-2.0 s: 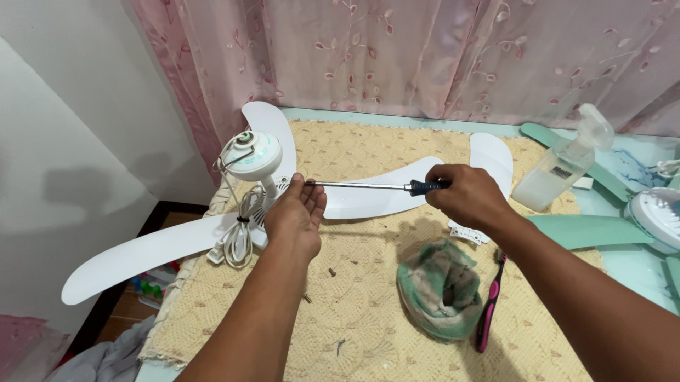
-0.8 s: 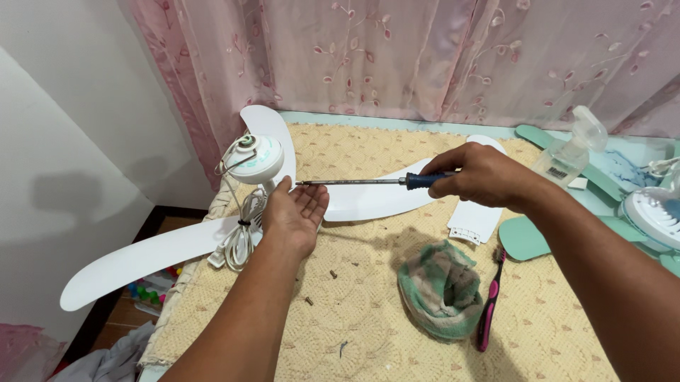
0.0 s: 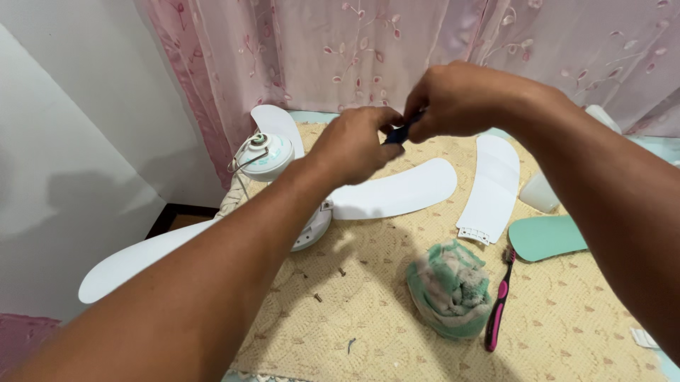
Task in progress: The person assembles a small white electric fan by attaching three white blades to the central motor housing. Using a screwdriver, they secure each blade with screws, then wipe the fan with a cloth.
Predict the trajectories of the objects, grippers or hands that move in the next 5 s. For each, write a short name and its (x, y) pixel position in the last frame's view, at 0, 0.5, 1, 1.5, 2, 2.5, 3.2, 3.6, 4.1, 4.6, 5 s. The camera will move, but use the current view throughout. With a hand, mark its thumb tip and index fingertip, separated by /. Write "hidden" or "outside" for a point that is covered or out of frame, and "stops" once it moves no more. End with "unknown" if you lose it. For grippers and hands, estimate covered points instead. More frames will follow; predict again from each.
screwdriver with dark blue handle: (391, 138) (364, 125) (349, 133) (344, 136) (324, 134) (319, 131) (325, 129) (322, 130) stops
left hand: (399, 153)/(398, 125) (374, 132)/(370, 117) (357, 143)/(354, 129) (354, 149)/(351, 137) (328, 140)/(320, 134) (325, 137)/(320, 128) (333, 139)/(318, 125) (327, 139)/(320, 127) stops
right hand: (417, 137)/(414, 122) (378, 113)/(383, 90) (363, 123)/(365, 104) (357, 129)/(359, 111) (326, 112)/(319, 83) (310, 109)/(301, 79) (309, 104)/(332, 89) (312, 103)/(314, 79) (307, 105)/(308, 83) (309, 104)/(306, 79) (304, 106)/(294, 78)

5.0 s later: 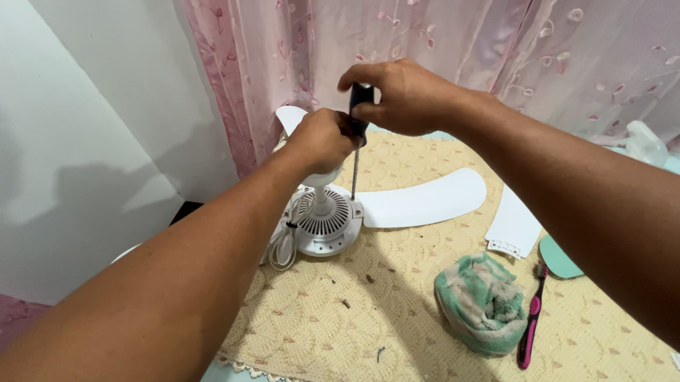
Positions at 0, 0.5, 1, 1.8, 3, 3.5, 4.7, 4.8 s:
right hand: (350, 113)/(341, 86) (353, 116)/(347, 85) (347, 110)/(377, 102) (355, 118)/(353, 96) (352, 116)/(359, 88) (351, 117)/(343, 89) (352, 116)/(345, 87) (351, 116)/(362, 99)

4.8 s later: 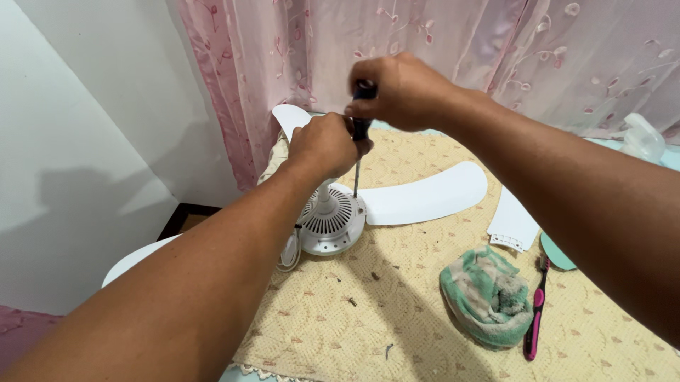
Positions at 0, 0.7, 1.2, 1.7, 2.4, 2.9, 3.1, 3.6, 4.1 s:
screwdriver with dark blue handle: (360, 136) (359, 138) (363, 138) (358, 139) (373, 142) (373, 149) stops
left hand: (371, 147)/(347, 145) (369, 146)/(353, 142) (373, 148)/(355, 145) (367, 147)/(355, 145) (381, 153)/(371, 148) (381, 160)/(371, 156) (380, 161)/(371, 158) (379, 162)/(367, 163) (371, 158)/(363, 159)
right hand: (347, 112)/(358, 95) (344, 118)/(344, 88) (361, 119)/(358, 100) (352, 112)/(357, 93) (371, 114)/(373, 98) (372, 121)/(375, 106) (372, 123)/(373, 106) (365, 129)/(372, 94) (362, 130)/(351, 98)

